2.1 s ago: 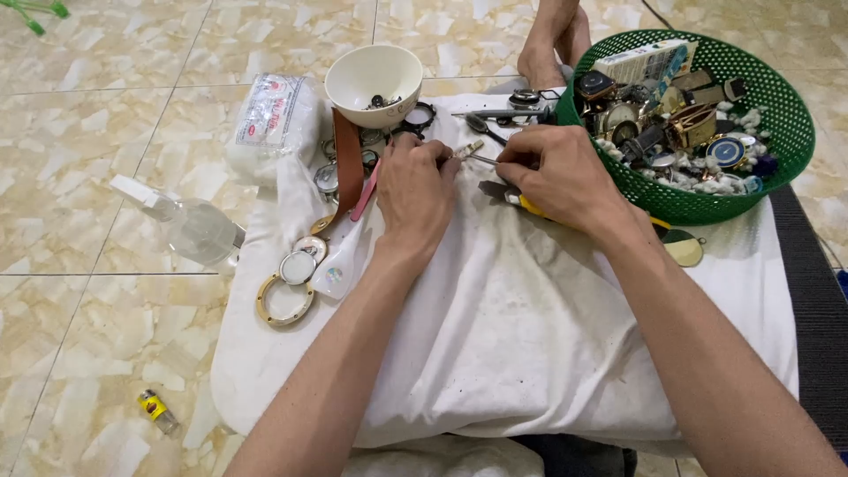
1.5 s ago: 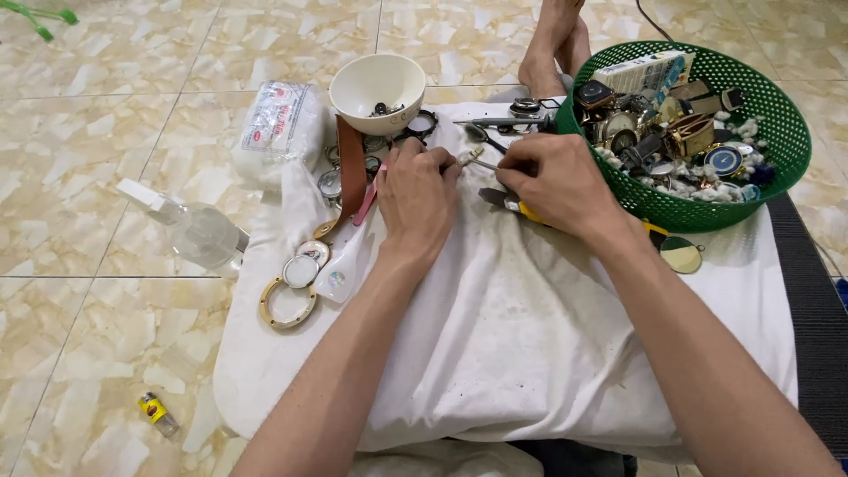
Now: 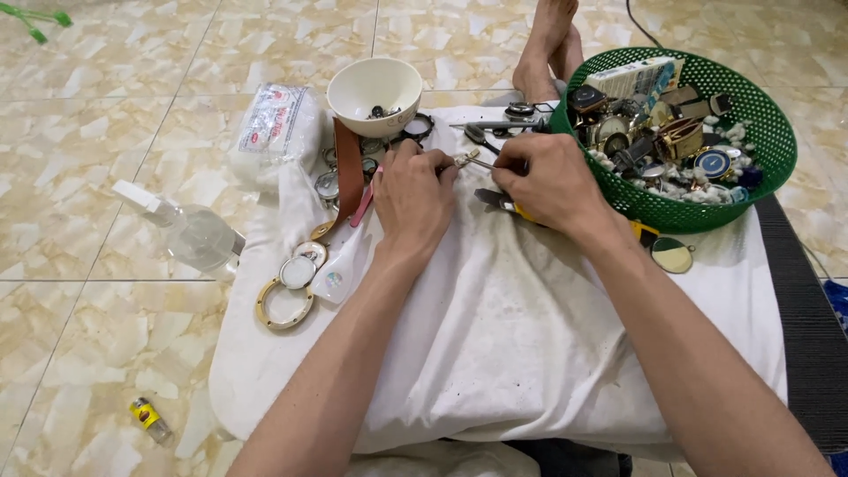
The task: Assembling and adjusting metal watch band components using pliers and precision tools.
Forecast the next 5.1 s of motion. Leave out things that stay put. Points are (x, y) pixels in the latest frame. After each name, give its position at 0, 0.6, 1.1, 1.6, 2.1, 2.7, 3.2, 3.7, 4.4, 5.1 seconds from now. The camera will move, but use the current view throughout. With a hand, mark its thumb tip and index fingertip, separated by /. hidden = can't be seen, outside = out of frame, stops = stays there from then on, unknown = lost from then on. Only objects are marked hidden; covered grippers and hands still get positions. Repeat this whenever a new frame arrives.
left hand: (454, 166)/(449, 166) (455, 168)/(451, 170) (456, 167)/(449, 170) (442, 178)/(436, 174) stops
right hand: (500, 174)/(500, 175) (497, 179)/(499, 179) (497, 175)/(495, 175) (496, 173)/(493, 174) (491, 181)/(491, 182) (498, 173)/(496, 174) (499, 173)/(495, 176) (493, 188)/(492, 191) (494, 185)/(490, 184) (498, 177)/(495, 176)

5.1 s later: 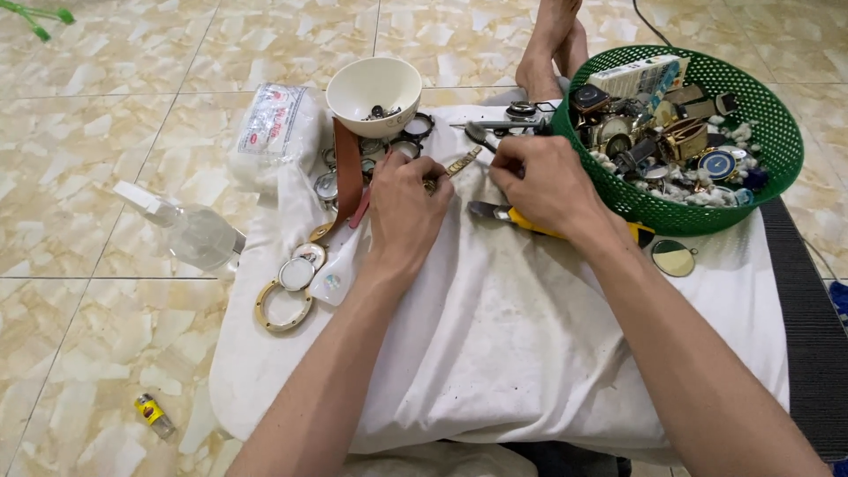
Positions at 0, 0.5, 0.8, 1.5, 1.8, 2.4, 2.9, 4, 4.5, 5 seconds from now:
thin metal precision tool: (485, 166) (483, 166) (484, 168) (477, 171) (473, 175) (473, 179) (502, 169) hidden hidden hidden
yellow and black utility knife: (533, 223) (533, 223) (533, 223) (533, 223) (533, 223) (533, 223) (533, 223) (500, 183) (496, 187) (496, 189)
right hand: (501, 178)/(498, 176) (499, 180)/(497, 180) (501, 179)/(497, 181) (494, 183)/(491, 183) (490, 182)/(487, 184) (492, 187)/(490, 188) (490, 161)/(491, 161) (487, 174)/(488, 172) (480, 172)/(479, 172) (477, 168)/(475, 174)

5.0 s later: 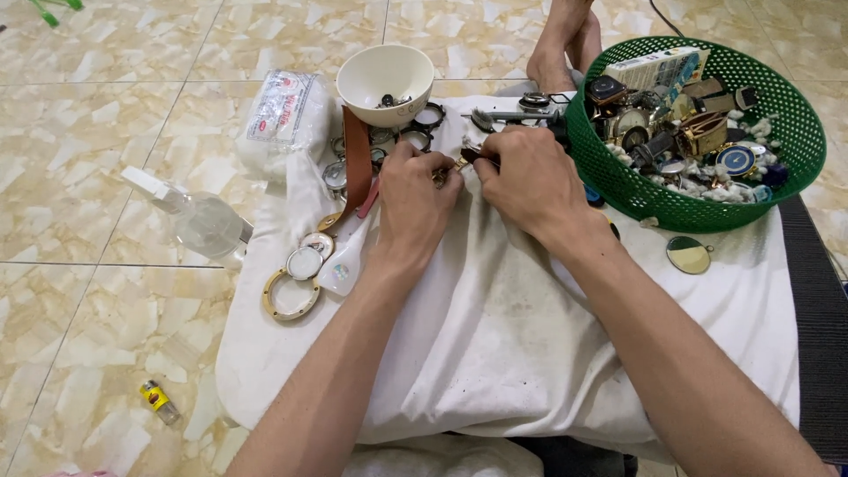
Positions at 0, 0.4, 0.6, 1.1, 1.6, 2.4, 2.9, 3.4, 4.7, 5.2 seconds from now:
yellow and black utility knife: (510, 179) (535, 193) stops
right hand: (487, 159)/(485, 165) (479, 155)/(483, 170) (477, 155)/(482, 172) stops

